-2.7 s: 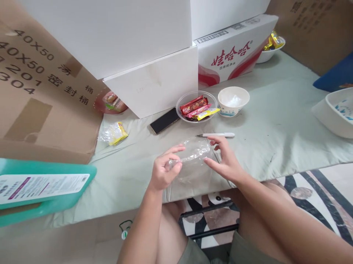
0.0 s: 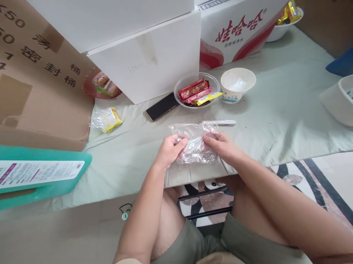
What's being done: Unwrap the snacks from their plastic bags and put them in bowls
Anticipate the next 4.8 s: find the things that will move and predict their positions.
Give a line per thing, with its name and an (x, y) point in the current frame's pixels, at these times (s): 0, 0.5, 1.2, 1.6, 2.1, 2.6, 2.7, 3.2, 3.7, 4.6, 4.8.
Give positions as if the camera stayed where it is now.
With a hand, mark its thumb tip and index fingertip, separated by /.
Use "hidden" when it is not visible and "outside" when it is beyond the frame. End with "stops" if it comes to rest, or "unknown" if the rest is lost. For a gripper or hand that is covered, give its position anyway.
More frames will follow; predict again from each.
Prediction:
clear plastic wrapper: (194, 144) (191, 145) (189, 144) (187, 136) (246, 71) hidden hidden hidden hidden hidden hidden
clear plastic wrapper: (100, 120) (100, 120) (100, 120) (100, 120) (100, 120) (100, 120) (100, 120) (100, 120) (100, 120) (107, 125) (111, 123)
bunch of yellow snack packets: (111, 120) (111, 120) (111, 120) (111, 120) (111, 120) (111, 120) (111, 120) (111, 120) (111, 120) (113, 125) (119, 120)
left hand: (191, 139)/(187, 141) (168, 133)/(176, 139) (181, 148)/(180, 136) (187, 137)/(185, 136) (235, 76)/(243, 72) (246, 72)/(241, 73) (243, 67)/(239, 69) (198, 101)/(193, 94) (166, 132)/(167, 127) (112, 140)/(111, 146) (106, 141)/(105, 147)
right hand: (200, 138)/(202, 141) (208, 141)/(205, 145) (195, 153)/(197, 154) (204, 139)/(200, 134) (207, 145)/(200, 140) (204, 148)/(198, 145) (204, 148)/(199, 145) (225, 118)/(224, 113) (194, 142)/(194, 137) (106, 130)/(107, 119) (116, 128)/(111, 111)

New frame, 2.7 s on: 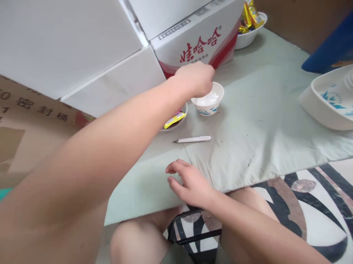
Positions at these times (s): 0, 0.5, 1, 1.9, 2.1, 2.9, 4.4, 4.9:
clear plastic wrapper: (87, 151) (87, 151) (87, 151) (94, 155) (95, 154) (166, 161) (154, 149) (131, 150)
bunch of yellow snack packets: (99, 146) (99, 146) (99, 146) (103, 153) (104, 150) (168, 159) (154, 147) (135, 147)
white utility knife: (193, 139) (193, 139) (193, 139) (193, 139) (193, 139) (193, 139) (159, 162) (156, 172)
left hand: (205, 88)/(203, 90) (169, 125)/(166, 117) (139, 161)/(142, 155) (93, 174)/(91, 180) (85, 177)/(84, 183) (161, 162)/(164, 154) (153, 154)/(153, 154) (125, 151)/(124, 155)
right hand: (170, 179)/(166, 176) (188, 145)/(187, 139) (166, 169)/(166, 164) (94, 160)/(95, 149) (100, 158)/(95, 143) (177, 158)/(170, 153) (156, 162)/(163, 171) (160, 172)/(166, 180)

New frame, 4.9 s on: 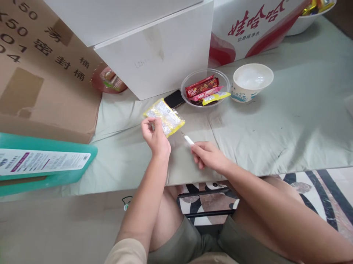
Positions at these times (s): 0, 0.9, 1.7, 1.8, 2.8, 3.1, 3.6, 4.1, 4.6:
clear plastic wrapper: (164, 117) (189, 135) (188, 138) (187, 138) (181, 138) (185, 136) (188, 146) (187, 138) (184, 139)
bunch of yellow snack packets: (164, 117) (190, 134) (187, 136) (187, 136) (187, 136) (191, 135) (189, 136) (178, 126) (170, 119)
white utility knife: (191, 143) (239, 124) stops
left hand: (158, 118)/(155, 122) (178, 131)/(180, 128) (162, 130)/(158, 123) (164, 132)/(161, 122) (155, 127)/(153, 123) (185, 145)/(188, 137) (183, 151)/(184, 128) (171, 131)/(173, 127) (158, 120)/(171, 123)
right hand: (190, 145)/(195, 154) (198, 136)/(193, 121) (229, 127)/(224, 120) (219, 132)/(216, 120) (203, 152)/(202, 155) (198, 149)/(192, 151) (205, 145)/(194, 128) (205, 144)/(199, 141) (202, 157)/(200, 161)

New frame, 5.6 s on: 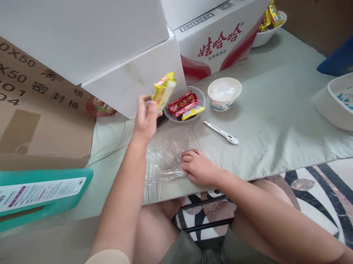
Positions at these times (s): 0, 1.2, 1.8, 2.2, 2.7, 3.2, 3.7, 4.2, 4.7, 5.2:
clear plastic wrapper: (171, 155) (171, 151) (171, 155) (169, 152) (170, 156) (178, 146) (178, 149) (176, 150) (173, 150) (178, 150)
bunch of yellow snack packets: (163, 92) (184, 98) (184, 101) stops
left hand: (158, 105)/(157, 100) (183, 110)/(180, 99) (161, 174)/(158, 172) (152, 169)/(146, 171) (145, 164)/(139, 162) (155, 150)/(150, 143) (147, 145)/(146, 145) (160, 150)/(160, 154) (135, 142)/(135, 139) (169, 161)/(176, 146)
right hand: (187, 171)/(186, 174) (184, 169)/(182, 172) (201, 159)/(201, 161) (200, 147)/(207, 147) (197, 139)/(201, 137) (204, 123)/(205, 122) (203, 127)/(203, 119) (196, 127)/(195, 119) (195, 132)/(194, 126) (186, 146)/(181, 136)

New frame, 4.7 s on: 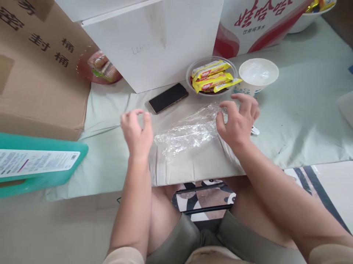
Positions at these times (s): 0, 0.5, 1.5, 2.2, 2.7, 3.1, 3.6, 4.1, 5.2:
clear plastic wrapper: (189, 132) (192, 133) (193, 143) (191, 140) (193, 128) (192, 126) (189, 136) (192, 133) (201, 134)
left hand: (148, 115)/(147, 112) (181, 143)/(189, 128) (174, 133)/(175, 113) (187, 147)/(189, 133) (182, 126)/(181, 129) (175, 128)/(181, 130) (168, 124)/(176, 125) (179, 127)/(175, 109) (189, 135)/(190, 129)
right hand: (220, 114)/(218, 107) (202, 130)/(196, 118) (200, 131)/(200, 134) (199, 134)/(196, 133) (207, 122)/(205, 120) (212, 122)/(209, 124) (209, 144)/(205, 149) (201, 125)/(204, 121) (210, 128)/(214, 119)

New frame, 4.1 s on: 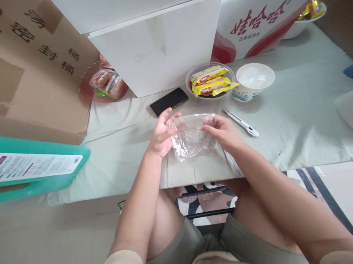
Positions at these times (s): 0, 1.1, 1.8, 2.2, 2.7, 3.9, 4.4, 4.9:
clear plastic wrapper: (192, 136) (202, 136) (195, 115) (266, 71) hidden hidden hidden hidden
pink snacks in clear plastic: (101, 78) (101, 78) (101, 78) (101, 78) (101, 78) (95, 83) (85, 87) (197, 130)
left hand: (180, 130)/(176, 112) (190, 137)/(191, 131) (200, 119)/(197, 112) (255, 78)/(267, 70) unknown
right hand: (201, 127)/(204, 124) (210, 130)/(214, 122) (216, 130)/(214, 123) (219, 127)/(214, 121) (222, 120)/(217, 116) (97, 93)/(92, 80) (86, 97)/(86, 86) (208, 122)/(203, 126)

